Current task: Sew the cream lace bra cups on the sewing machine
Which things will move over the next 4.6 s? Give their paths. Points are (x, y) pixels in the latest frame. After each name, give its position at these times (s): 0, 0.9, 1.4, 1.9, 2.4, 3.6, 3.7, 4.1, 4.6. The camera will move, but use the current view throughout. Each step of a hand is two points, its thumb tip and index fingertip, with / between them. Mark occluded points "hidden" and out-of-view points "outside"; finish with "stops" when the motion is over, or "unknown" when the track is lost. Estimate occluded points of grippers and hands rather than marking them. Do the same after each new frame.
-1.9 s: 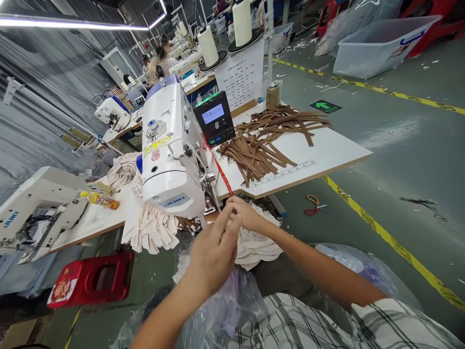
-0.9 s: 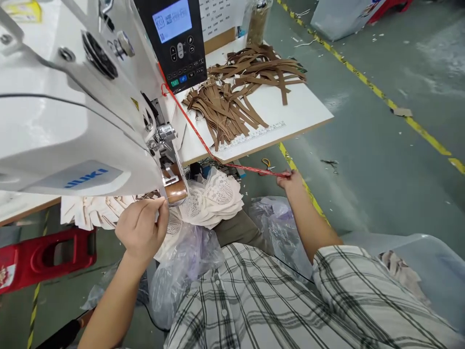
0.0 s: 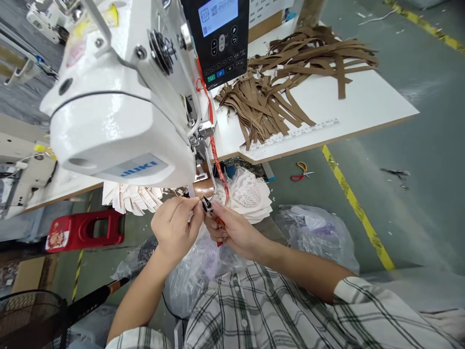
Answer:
thread snips on a red cord: (209, 208) (234, 187) (206, 182) (266, 186) (218, 203) hidden hidden hidden hidden
left hand: (198, 205)/(199, 203) (190, 182)/(189, 193) (189, 182)/(188, 187) (209, 205)/(211, 201) (210, 199)/(209, 203) (196, 181)/(197, 194) stops
right hand: (212, 199)/(212, 219) (224, 192)/(224, 197) (199, 177)/(194, 176) (253, 198)/(266, 205) (219, 196)/(218, 212) (249, 186)/(247, 174) (247, 186)/(245, 175) (247, 187)/(244, 177) (243, 189)/(239, 180)

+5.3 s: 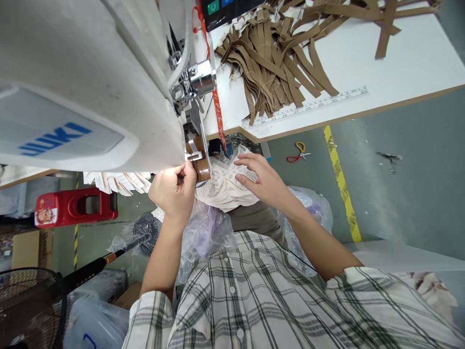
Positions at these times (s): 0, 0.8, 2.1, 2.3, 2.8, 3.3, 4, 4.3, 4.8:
cream lace bra: (225, 183) (225, 183) (225, 183) (225, 183) (225, 183) (225, 183) (237, 187) (244, 189) (188, 213)
left hand: (186, 161)/(188, 177) (187, 161)/(189, 176) (187, 160)/(188, 176) (187, 159)/(186, 166) (190, 165)/(185, 166) (196, 216)/(201, 210) (225, 207)/(232, 203) (251, 220)/(253, 187) (181, 185)/(178, 189)
right hand: (238, 176)/(233, 164) (234, 178)/(229, 167) (230, 179)/(226, 168) (224, 169)/(217, 159) (193, 158)/(189, 160) (245, 154)/(240, 148) (256, 174)/(262, 174) (230, 220)/(238, 216) (196, 186)/(218, 194)

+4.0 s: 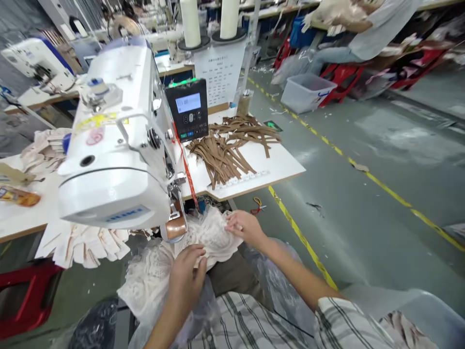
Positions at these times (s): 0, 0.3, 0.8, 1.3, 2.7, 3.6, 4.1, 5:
cream lace bra: (211, 238) (212, 235) (178, 258) (175, 243) (189, 245) (144, 305) (195, 282) (182, 245)
left hand: (204, 258)/(209, 253) (224, 266)/(220, 235) (169, 239)/(165, 244) (158, 231)/(145, 243) (177, 256)/(181, 242) (130, 302)/(132, 309) (198, 274)/(188, 293) (160, 232)/(142, 246)
right hand: (224, 227)/(229, 227) (208, 267)/(214, 264) (181, 239)/(197, 245) (176, 224)/(193, 226) (195, 229)/(207, 234) (150, 340)/(169, 323) (203, 280)/(203, 261) (180, 221)/(194, 225)

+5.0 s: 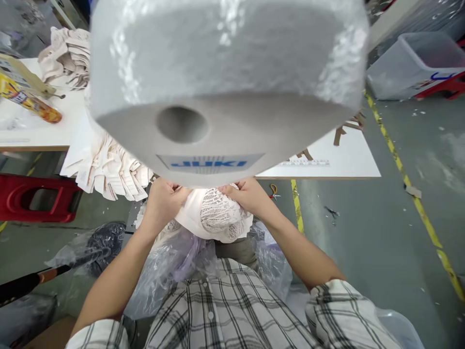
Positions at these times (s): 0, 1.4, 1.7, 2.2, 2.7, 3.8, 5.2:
thread snips on a red cord: hidden hidden hidden hidden hidden (313, 214) (240, 218)
cream lace bra: (214, 213) (217, 233) (233, 234) (225, 230) stops
left hand: (190, 190)/(169, 200) (264, 300)/(271, 260) (215, 240)/(211, 240) (210, 240)/(213, 229) (235, 281)/(249, 277) (205, 211)/(212, 211) (201, 184)/(197, 195)
right hand: (217, 186)/(228, 195) (246, 272)/(250, 276) (244, 222)/(237, 215) unknown

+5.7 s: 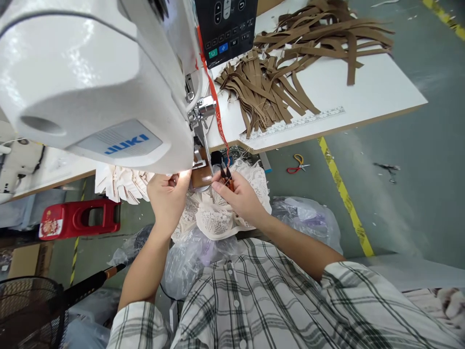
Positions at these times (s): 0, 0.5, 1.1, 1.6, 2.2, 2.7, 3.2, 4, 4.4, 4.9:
thread snips on a red cord: (227, 178) (205, 170) (214, 177) (244, 186) (247, 182) hidden hidden hidden hidden hidden
left hand: (187, 169)/(185, 180) (186, 169)/(186, 182) (194, 186)/(193, 179) (195, 178)/(195, 182) (195, 177)/(196, 188) (191, 171)/(193, 184) (191, 170)/(192, 186) (193, 169)/(193, 182) (195, 167)/(189, 178) (194, 196)/(195, 187)
right hand: (213, 183)/(213, 183) (197, 166)/(191, 164) (204, 182)/(205, 184) (243, 171)/(234, 187) (241, 171)/(237, 175) (263, 181)/(264, 172) (258, 181)/(257, 172) (249, 179)/(247, 172) (205, 166)/(193, 166) (204, 157)/(204, 164)

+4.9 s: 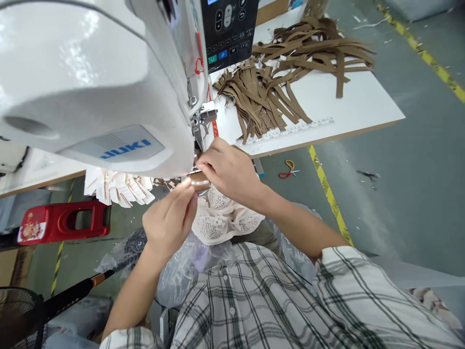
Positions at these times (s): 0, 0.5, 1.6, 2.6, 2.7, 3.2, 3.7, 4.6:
cream lace bra: (222, 218) (222, 218) (221, 217) (219, 224) (213, 218) (204, 199) (203, 198) (225, 194)
left hand: (191, 200)/(193, 191) (172, 203)/(171, 195) (198, 209)/(199, 212) (213, 215)/(210, 207) (197, 200)/(194, 200) (180, 183)/(167, 197) (176, 186)/(157, 198) (200, 223)/(205, 207)
right hand: (203, 160)/(202, 168) (206, 159)/(203, 151) outside (219, 210)/(229, 217) (213, 190)/(223, 200) (200, 173)/(219, 179) (212, 190)/(205, 185) (240, 206)/(246, 215)

